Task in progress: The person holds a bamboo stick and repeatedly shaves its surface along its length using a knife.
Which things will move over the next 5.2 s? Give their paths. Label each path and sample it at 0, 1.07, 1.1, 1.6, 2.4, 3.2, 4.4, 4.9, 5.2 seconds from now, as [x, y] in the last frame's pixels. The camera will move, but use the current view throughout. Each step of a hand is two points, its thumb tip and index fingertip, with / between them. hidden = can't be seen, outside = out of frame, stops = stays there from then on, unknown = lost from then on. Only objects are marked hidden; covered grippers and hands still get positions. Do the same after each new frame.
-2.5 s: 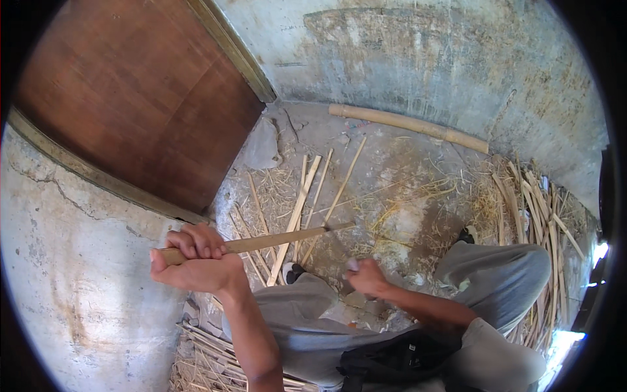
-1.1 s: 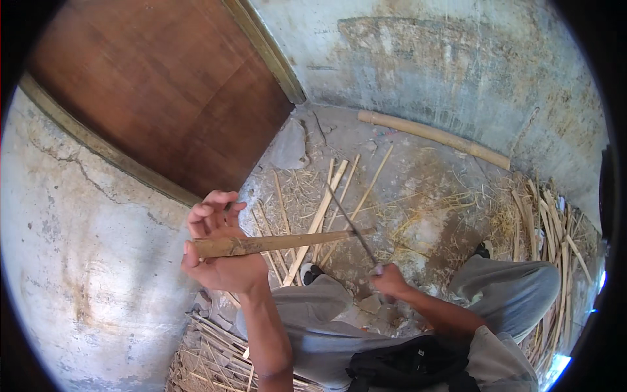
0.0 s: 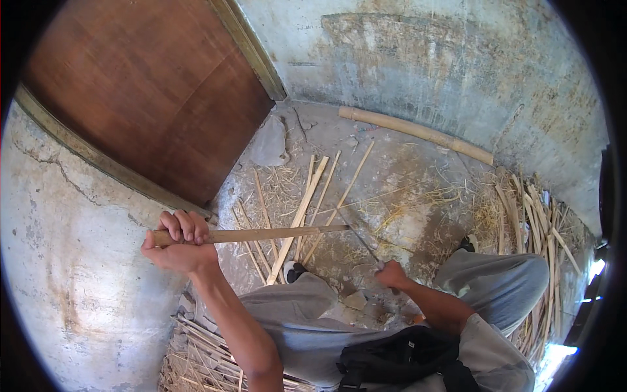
split bamboo stick: [255, 234] [236, 230] [234, 231] [231, 237] [246, 234] [271, 241] [248, 247] [252, 249] [269, 247]
long-bladed knife: [361, 240] [328, 225] [324, 224] [358, 235] [366, 238] [330, 210] [302, 201] [332, 235] [322, 228]
left hand: [145, 230]/[172, 237] [155, 224]/[190, 213] [156, 226]/[191, 209] [154, 227]/[185, 201] [159, 218]/[201, 232] [163, 203]/[209, 219] [158, 214]/[194, 230] [164, 217]/[203, 233] [159, 226]/[202, 240]
right hand: [378, 272]/[383, 274] [354, 272]/[362, 273] [349, 272]/[358, 274] [372, 274]/[376, 280] [376, 270]/[382, 275] [360, 269]/[369, 274] [342, 270]/[353, 274] [354, 282]/[364, 287] [349, 282]/[357, 287]

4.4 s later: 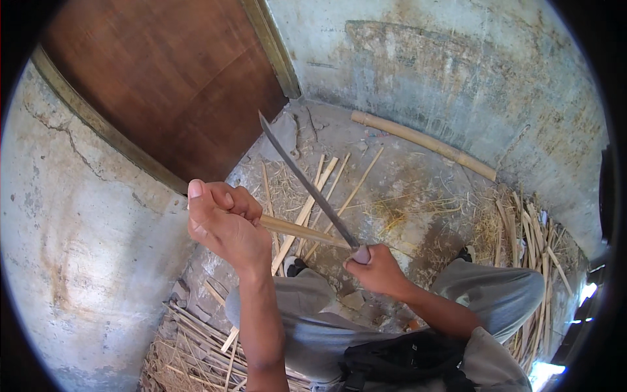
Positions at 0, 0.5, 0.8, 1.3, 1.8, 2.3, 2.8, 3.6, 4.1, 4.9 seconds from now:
split bamboo stick: [276, 224] [282, 225] [298, 224] [306, 218] [286, 219] [289, 217] [278, 221] [271, 228] [269, 227] [264, 226]
long-bladed knife: [315, 194] [338, 232] [329, 224] [318, 219] [334, 239] [365, 253] [379, 270] [348, 245] [325, 183] [352, 255]
left hand: [188, 182]/[221, 203] [197, 183]/[232, 206] [191, 191]/[231, 212] [203, 175]/[236, 198] [177, 176]/[210, 197] [192, 168]/[226, 190] [173, 176]/[205, 194] [165, 191]/[197, 209] unknown
right hand: [349, 264]/[359, 269] [356, 279]/[365, 285] [351, 278]/[359, 285] [346, 278]/[353, 280] [359, 282]/[365, 284] [380, 287]/[387, 287] [395, 300]/[400, 298] [363, 282]/[370, 286] [348, 258]/[356, 263] [367, 292]/[373, 294]

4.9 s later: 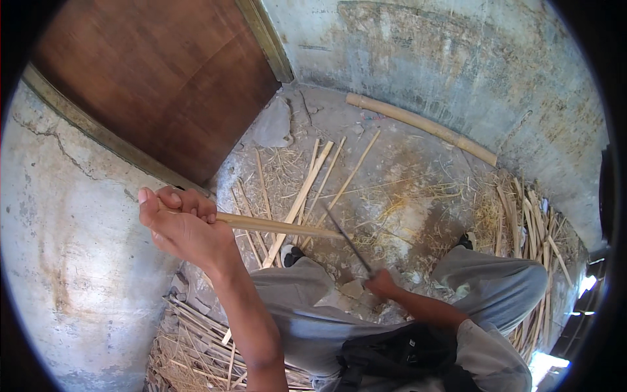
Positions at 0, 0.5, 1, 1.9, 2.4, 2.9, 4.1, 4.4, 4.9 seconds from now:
split bamboo stick: [251, 223] [264, 219] [266, 217] [255, 216] [260, 195] [265, 205] [293, 220] [292, 222] [307, 221]
long-bladed knife: [350, 243] [332, 230] [362, 239] [365, 145] [351, 157] [331, 180] [298, 203] [273, 200] [291, 199]
left hand: [137, 193]/[171, 206] [151, 177]/[189, 194] [153, 175]/[191, 196] [144, 185]/[177, 201] [164, 150]/[201, 163] [158, 154]/[194, 193] [205, 170]/[235, 211] [202, 171]/[229, 211] [214, 171]/[241, 217]
right hand: [366, 281]/[372, 283] [361, 275]/[368, 276] [382, 273]/[388, 274] [380, 225]/[391, 235] [370, 232]/[380, 240] [357, 245]/[366, 251] [339, 266]/[349, 270] [330, 270]/[342, 272] [334, 266]/[343, 270]

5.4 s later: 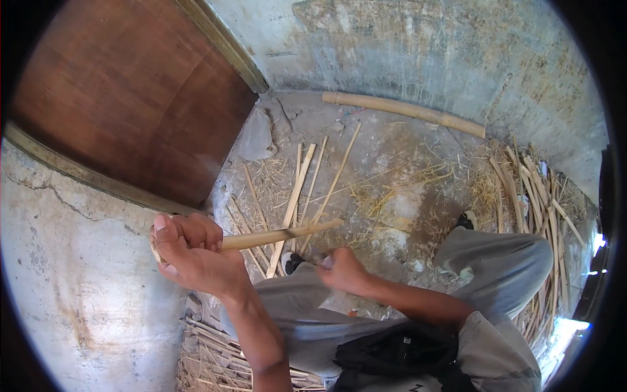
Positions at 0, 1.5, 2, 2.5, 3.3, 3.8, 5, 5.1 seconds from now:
split bamboo stick: [253, 239] [231, 223] [227, 232] [230, 222] [220, 233] [232, 232] [223, 230] [225, 230]
long-bladed knife: [289, 233] [316, 196] [329, 232] [314, 217] [308, 217] [318, 217] [326, 237] [312, 235]
left hand: [154, 220]/[185, 249] [127, 219]/[169, 213] [135, 229]/[166, 226] [137, 211]/[173, 212] [140, 221]/[174, 222] [143, 227]/[181, 222] [128, 221]/[154, 218] [127, 225]/[152, 222]
right hand: [323, 269]/[328, 266] [341, 248]/[350, 256] [343, 257]/[354, 259] [336, 254]/[344, 258] [338, 262]/[348, 268] [344, 260]/[353, 262] [343, 269]/[350, 269] [336, 264]/[343, 264]

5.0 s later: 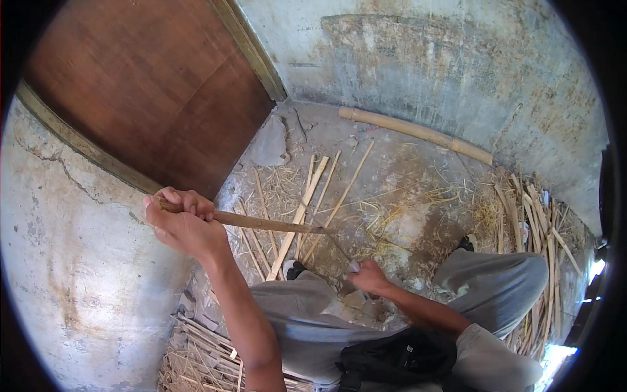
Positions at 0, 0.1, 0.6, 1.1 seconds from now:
long-bladed knife: [336, 244] [323, 240] [334, 245] [356, 249]
left hand: [145, 198]/[174, 199] [142, 202]/[171, 203] [137, 208]/[163, 209] [136, 211]/[161, 212]
right hand: [349, 277]/[356, 278] [344, 271]/[351, 272] [348, 273]/[354, 272] [366, 277]/[373, 277]

